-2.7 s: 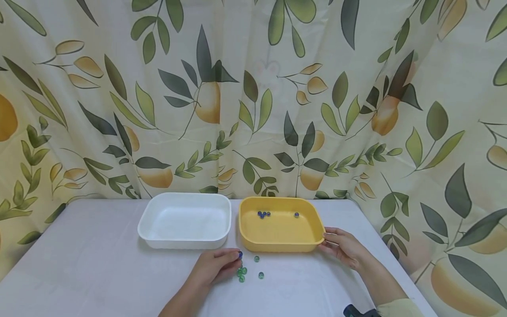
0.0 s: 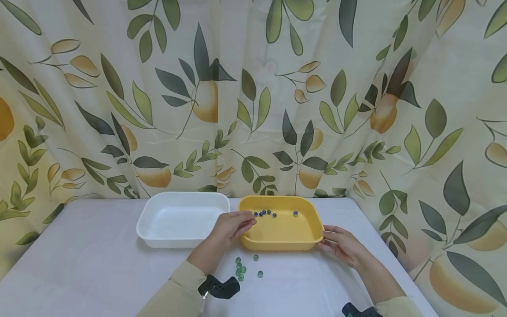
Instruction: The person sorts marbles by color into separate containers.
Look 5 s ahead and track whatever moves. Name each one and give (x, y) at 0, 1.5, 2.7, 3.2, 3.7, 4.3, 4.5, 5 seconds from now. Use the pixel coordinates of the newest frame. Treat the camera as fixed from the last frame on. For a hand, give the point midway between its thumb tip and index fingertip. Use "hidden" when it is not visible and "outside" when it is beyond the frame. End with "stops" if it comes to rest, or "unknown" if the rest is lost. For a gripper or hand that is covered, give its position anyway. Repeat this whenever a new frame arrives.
left hand: (261, 214) (221, 211) (149, 208) (151, 216) stops
right hand: (330, 230) (329, 230) (330, 231) (330, 231) (330, 230) (331, 238) (326, 245) (298, 255)

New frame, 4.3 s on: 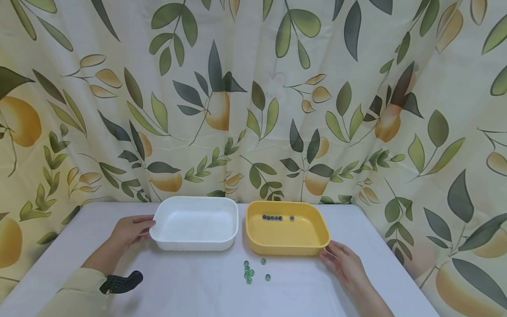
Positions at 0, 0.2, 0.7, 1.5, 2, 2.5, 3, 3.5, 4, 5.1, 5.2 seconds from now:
right hand: (337, 243) (332, 250) (305, 259) (279, 261) (275, 260) stops

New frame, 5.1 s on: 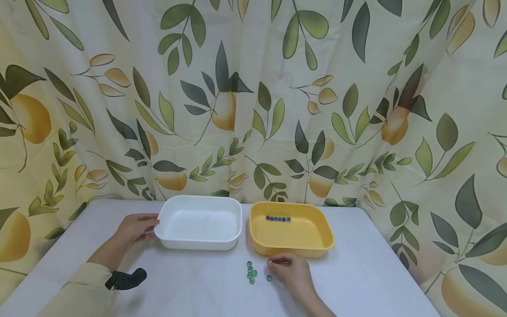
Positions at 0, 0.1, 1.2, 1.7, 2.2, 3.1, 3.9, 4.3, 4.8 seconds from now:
green marble: (269, 262) (267, 261) (243, 240) (232, 233) (225, 229) (210, 225) (207, 218) (208, 216) (183, 231)
right hand: (277, 263) (275, 263) (252, 238) (242, 231) (234, 226) (221, 223) (219, 218) (218, 216) (222, 213)

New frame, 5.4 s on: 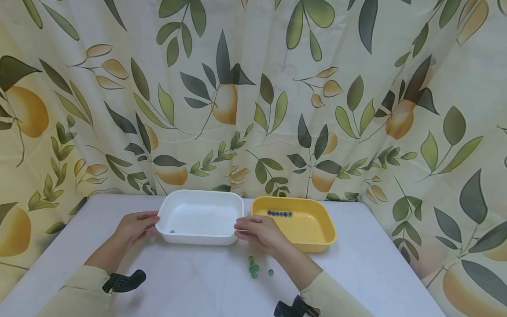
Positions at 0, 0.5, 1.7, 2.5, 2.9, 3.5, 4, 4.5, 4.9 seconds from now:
green marble: (270, 272) (270, 272) (270, 272) (270, 270) (270, 270) (269, 268) (261, 262) (253, 253) (246, 246)
right hand: (246, 221) (273, 240) (281, 265) (276, 272) (276, 271) (276, 270) (270, 263) (262, 254) (255, 247)

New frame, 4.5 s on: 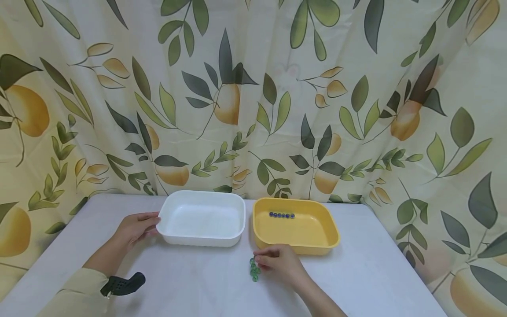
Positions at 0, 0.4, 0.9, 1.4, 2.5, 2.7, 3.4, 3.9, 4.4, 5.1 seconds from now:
green marble: (255, 256) (248, 250) (241, 242) (234, 232) (228, 215) (228, 214) (212, 208) stops
right hand: (264, 257) (257, 249) (250, 240) (244, 230) (238, 215) (238, 213) (240, 214) (250, 223) (267, 241) (273, 263)

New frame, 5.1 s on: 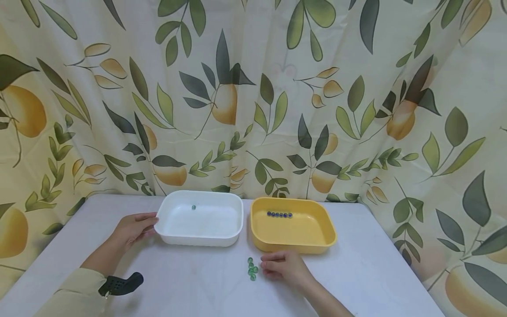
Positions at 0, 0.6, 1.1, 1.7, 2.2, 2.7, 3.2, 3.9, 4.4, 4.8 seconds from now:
green marble: (255, 269) (255, 269) (255, 269) (255, 269) (255, 269) (257, 268) (258, 268) (249, 259) (238, 251) (231, 237)
right hand: (271, 262) (265, 267) (263, 268) (262, 269) (263, 269) (265, 268) (267, 269) (259, 260) (248, 248) (241, 235)

